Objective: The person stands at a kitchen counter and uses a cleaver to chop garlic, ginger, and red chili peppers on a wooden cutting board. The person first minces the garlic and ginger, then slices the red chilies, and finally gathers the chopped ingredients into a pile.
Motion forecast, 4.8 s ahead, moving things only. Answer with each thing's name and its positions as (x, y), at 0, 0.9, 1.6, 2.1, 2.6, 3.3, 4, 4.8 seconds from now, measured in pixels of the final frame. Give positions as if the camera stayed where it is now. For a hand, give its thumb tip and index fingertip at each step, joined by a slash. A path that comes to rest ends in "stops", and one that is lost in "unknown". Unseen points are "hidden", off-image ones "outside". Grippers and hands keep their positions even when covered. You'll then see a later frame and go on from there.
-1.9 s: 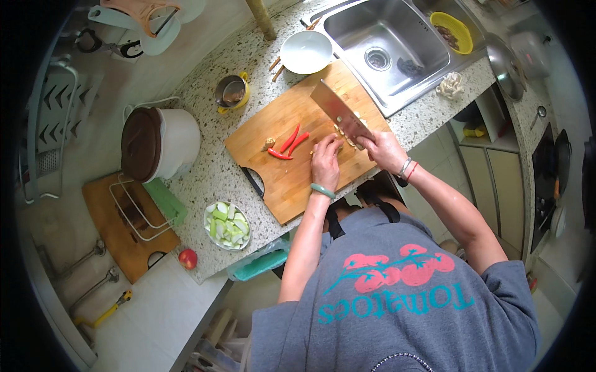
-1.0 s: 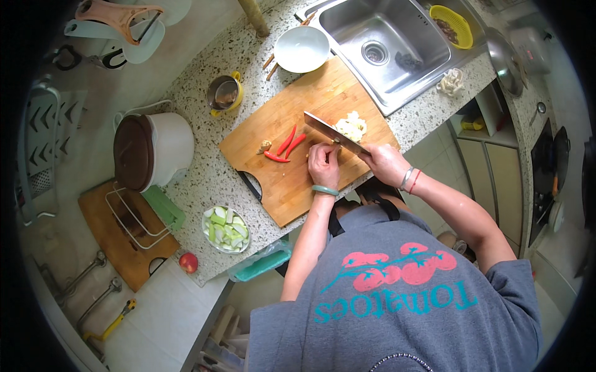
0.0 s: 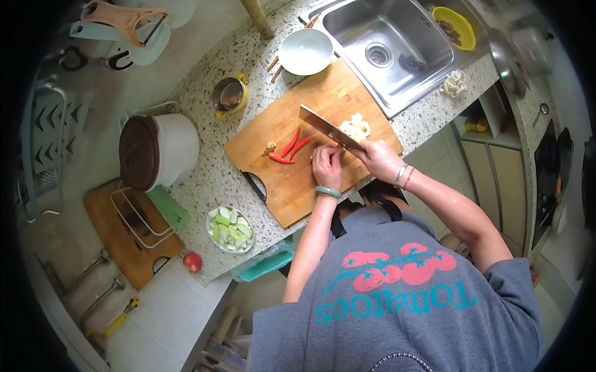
steel cleaver: (332, 129) (344, 122) (339, 127) (334, 130) (336, 133) (332, 128) stops

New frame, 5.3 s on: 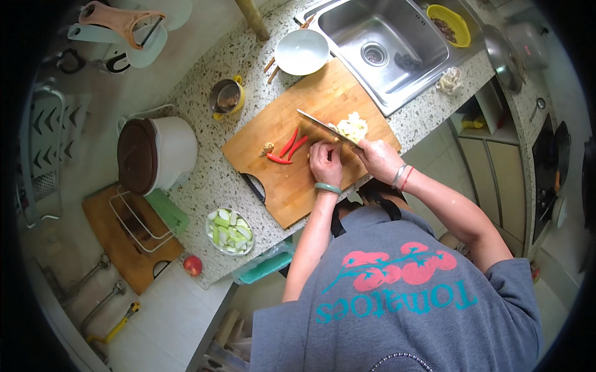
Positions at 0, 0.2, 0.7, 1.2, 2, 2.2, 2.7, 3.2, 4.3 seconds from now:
steel cleaver: (330, 130) (325, 128) (327, 127) (329, 128) (330, 129) (326, 126) (325, 126) (329, 126) (335, 114)
right hand: (354, 150)/(361, 151) (352, 148)/(358, 147) (351, 146)/(359, 148) (352, 148)/(358, 148) (352, 148)/(359, 149) (349, 145)/(354, 146) (348, 146)/(354, 147) (349, 147)/(357, 149) (355, 139)/(357, 139)

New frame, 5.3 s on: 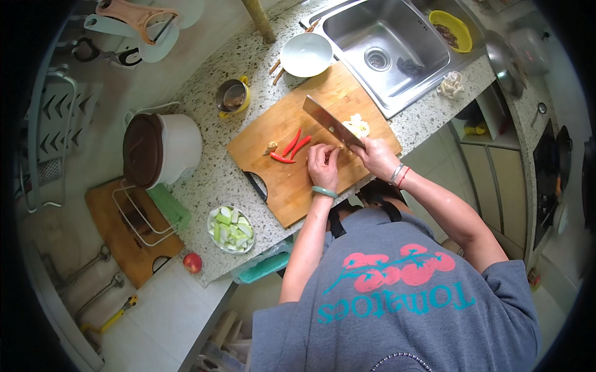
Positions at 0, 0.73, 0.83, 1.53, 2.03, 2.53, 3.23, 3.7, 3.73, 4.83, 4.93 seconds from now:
steel cleaver: (332, 124) (324, 131) (326, 130) (334, 130) (328, 134) (339, 127) (338, 143) (334, 141) (332, 139) (338, 119) (341, 120)
small knob of ginger: (272, 147) (272, 147) (272, 147) (268, 141) (327, 159) (336, 151) stops
left hand: (338, 149)/(334, 148) (290, 169)/(283, 165) (297, 170)/(292, 165) (271, 142)/(265, 137) (328, 156)/(322, 154) (338, 148)/(330, 149) (334, 152)/(331, 156) (335, 155)/(332, 158) (335, 155)/(332, 158) (338, 154)/(332, 150) (341, 155)/(334, 147)
right hand: (352, 147)/(354, 143) (342, 153)/(342, 153) (343, 154)/(344, 153) (351, 154)/(354, 157) (346, 158)/(346, 159) (356, 153)/(357, 153) (362, 163)/(367, 163) (357, 160)/(363, 160) (354, 158)/(360, 159) (357, 143)/(356, 137) (359, 145)/(358, 139)

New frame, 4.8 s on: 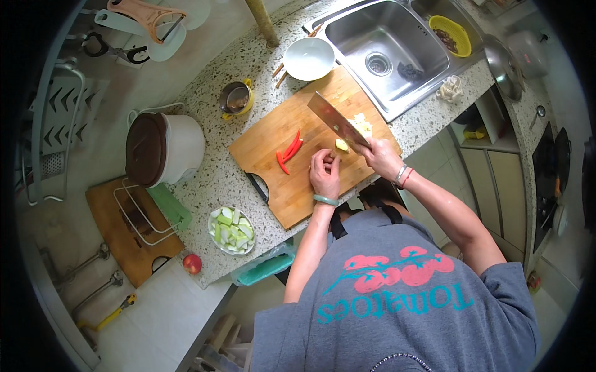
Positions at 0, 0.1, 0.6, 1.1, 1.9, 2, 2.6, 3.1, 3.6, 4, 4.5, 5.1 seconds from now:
steel cleaver: (338, 122) (341, 123) (330, 123) (298, 113) (349, 120) (340, 133) (334, 134) (336, 138) (334, 136) (330, 133) stops
small knob of ginger: (333, 154) (335, 155) (321, 138) (236, 98) stops
left hand: (339, 157)/(333, 153) (341, 157)/(334, 150) (319, 138)/(315, 133) (235, 106)/(238, 99) (343, 155)/(337, 147) (342, 157)/(335, 148) (338, 152)/(334, 153) stops
right hand: (357, 146)/(356, 140) (359, 148)/(359, 142) (346, 147)/(345, 149) (319, 139)/(323, 147) (368, 149)/(368, 148) (362, 156)/(364, 155) (357, 157)/(363, 158) (360, 160)/(367, 162) (357, 159)/(364, 161) (353, 156)/(359, 157) stops

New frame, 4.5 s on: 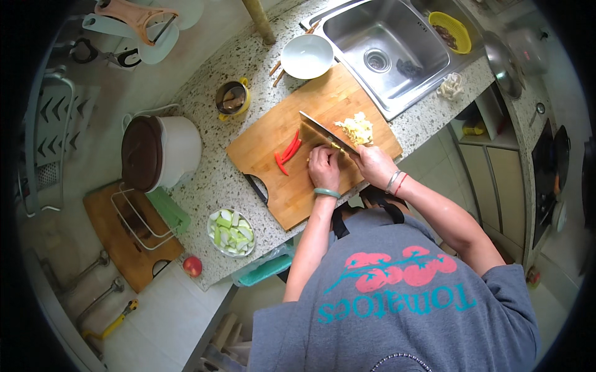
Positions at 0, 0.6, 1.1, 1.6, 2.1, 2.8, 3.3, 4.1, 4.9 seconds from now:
steel cleaver: (329, 133) (327, 134) (325, 132) (326, 132) (327, 130) (346, 110) (341, 123) (253, 208) (332, 136)
yellow ginger slices: (336, 147) (336, 147) (336, 148) (336, 148) (336, 148) (341, 148) (332, 149) (237, 228) (243, 231)
left hand: (335, 152)/(332, 153) (334, 152)/(332, 152) (333, 151)/(331, 153) (333, 152)/(331, 153) (332, 152)/(330, 153) (334, 154)/(337, 140) (334, 151)/(327, 148) (241, 230)/(236, 223) (292, 156)/(274, 149)
right hand: (352, 156)/(359, 157) (350, 156)/(357, 157) (348, 154)/(354, 156) (347, 154)/(354, 156) (346, 152)/(349, 152) (357, 137)/(355, 141) (356, 148)/(355, 146) (282, 219)/(293, 218) (350, 164)/(353, 168)

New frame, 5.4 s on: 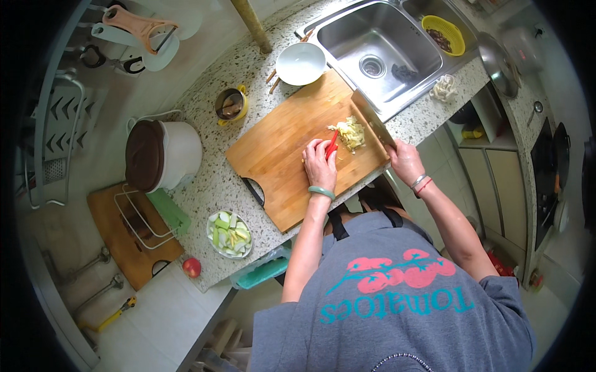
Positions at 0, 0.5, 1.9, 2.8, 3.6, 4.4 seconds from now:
steel cleaver: (373, 120) (365, 120) (345, 151) (346, 139) (345, 143) (340, 142)
right hand: (388, 146)/(391, 148) (384, 147)/(389, 149) (368, 171)/(375, 173) (368, 161)/(371, 162) (370, 165)/(377, 165) (365, 163)/(374, 166)

